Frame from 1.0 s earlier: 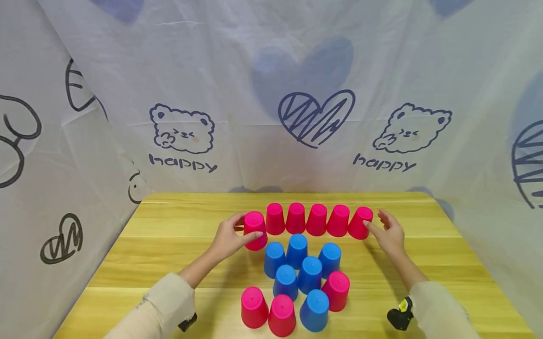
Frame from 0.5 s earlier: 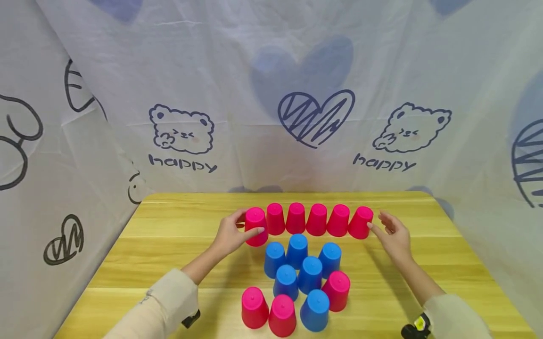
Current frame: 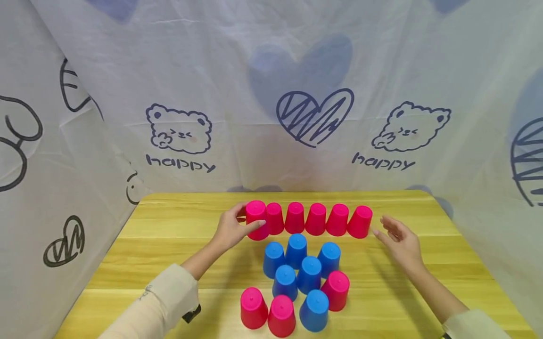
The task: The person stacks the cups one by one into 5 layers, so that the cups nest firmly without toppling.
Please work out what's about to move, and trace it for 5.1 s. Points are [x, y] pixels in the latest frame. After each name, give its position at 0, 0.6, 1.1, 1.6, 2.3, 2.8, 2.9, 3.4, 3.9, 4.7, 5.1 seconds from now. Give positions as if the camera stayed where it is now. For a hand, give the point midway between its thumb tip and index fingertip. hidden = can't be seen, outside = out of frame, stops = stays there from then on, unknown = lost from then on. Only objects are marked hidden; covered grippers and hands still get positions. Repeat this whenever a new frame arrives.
pink plastic cup: [257, 219] [262, 211] [264, 205] [272, 197] [282, 194] stops
pink plastic cup: [336, 291] [336, 291] [336, 291] [336, 291] [336, 291] [336, 290] [336, 290] [336, 290] [336, 290] [346, 281] [350, 276]
left hand: [258, 211] [263, 203] [264, 197] [271, 190] [281, 187] [283, 189] [284, 190] [286, 190] [284, 188] [273, 192] [263, 199]
right hand: [371, 220] [367, 233] [358, 247] [347, 259] [336, 271] [331, 274] [330, 274] [331, 276] [331, 275] [342, 264] [346, 260]

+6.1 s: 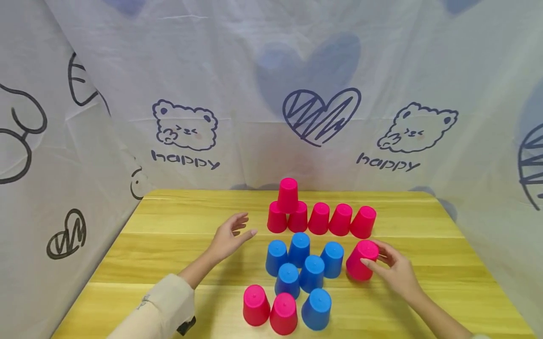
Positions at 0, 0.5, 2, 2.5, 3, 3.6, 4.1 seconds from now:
pink plastic cup: [362, 260] [369, 256] [368, 224] [368, 214] [370, 207] [366, 202] [363, 199]
left hand: [252, 219] [256, 237] [253, 277] [256, 285] [257, 291] stops
right hand: [359, 247] [366, 242] [364, 213] [363, 202] [366, 196] [363, 190] [361, 189]

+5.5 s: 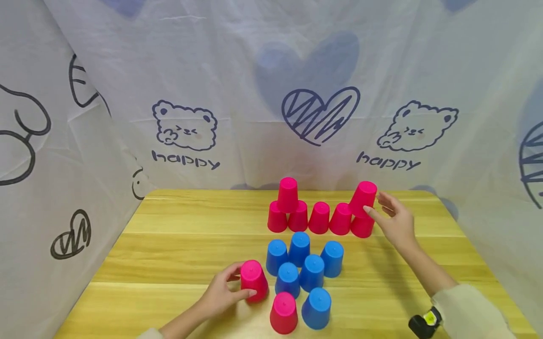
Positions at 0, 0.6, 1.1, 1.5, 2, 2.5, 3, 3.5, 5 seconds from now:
pink plastic cup: [254, 281] [256, 267] [260, 258] [263, 244] [272, 239] [279, 231] [279, 233] [280, 236] [277, 238]
left hand: [254, 272] [257, 259] [260, 250] [262, 237] [270, 232] [278, 225] [278, 227] stops
right hand: [365, 198] [345, 220] [331, 235] [318, 248] [301, 265] [288, 281] [283, 289] [278, 295] [278, 293]

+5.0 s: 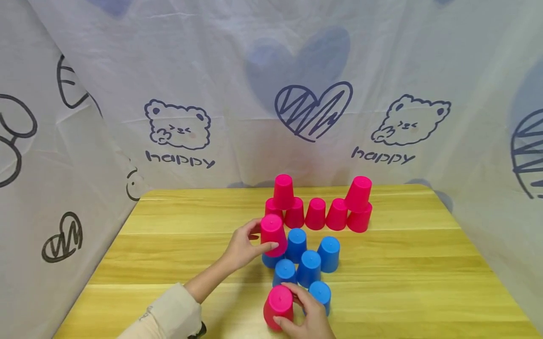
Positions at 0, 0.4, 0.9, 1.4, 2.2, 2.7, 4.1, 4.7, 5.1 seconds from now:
pink plastic cup: [273, 235] [273, 233] [275, 227] [280, 220] [290, 211] [295, 207] [307, 201] [310, 197] [312, 196]
pink plastic cup: [278, 308] [285, 293] [295, 270] [306, 246] [321, 221] [329, 212] [331, 197] stops
left hand: [272, 228] [272, 227] [274, 222] [281, 215] [289, 206] [293, 201] [305, 196] [306, 194] [307, 192]
right hand: [275, 290] [281, 278] [293, 257] [304, 235] [318, 211] [323, 204] [326, 188] stops

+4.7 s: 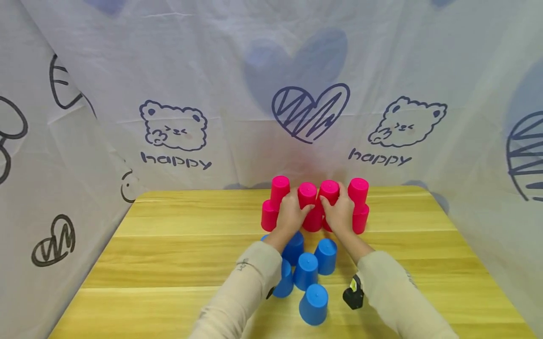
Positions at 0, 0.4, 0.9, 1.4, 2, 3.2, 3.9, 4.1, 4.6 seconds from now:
blue plastic cup: [265, 238] [265, 238] [265, 238] [265, 238] [265, 238] [265, 238] [265, 238] [265, 238] [256, 255]
left hand: [304, 195] [304, 193] [304, 192] [300, 201] [300, 208] [282, 232] [273, 235] [273, 236] [270, 243]
right hand: [324, 188] [326, 187] [328, 185] [327, 186] [327, 184] [321, 225] [319, 239] [319, 241] [320, 249]

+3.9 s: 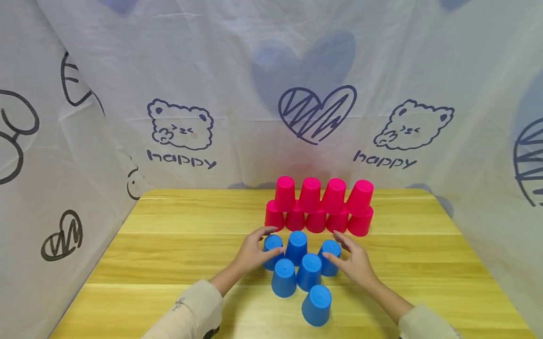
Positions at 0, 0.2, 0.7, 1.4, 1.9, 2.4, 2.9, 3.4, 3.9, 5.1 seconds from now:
blue plastic cup: [272, 252] [272, 252] [272, 253] [274, 252] [273, 248] [275, 240] [272, 228] [271, 221] [273, 210] [286, 188]
blue plastic cup: [329, 258] [329, 258] [329, 258] [330, 258] [335, 255] [337, 248] [339, 242] [338, 234] [339, 225] [335, 195]
left hand: [278, 234] [278, 235] [275, 242] [272, 246] [271, 238] [271, 231] [268, 222] [269, 213] [271, 203] [281, 183]
right hand: [323, 238] [323, 241] [324, 248] [325, 247] [331, 244] [334, 237] [335, 232] [334, 226] [336, 216] [333, 188]

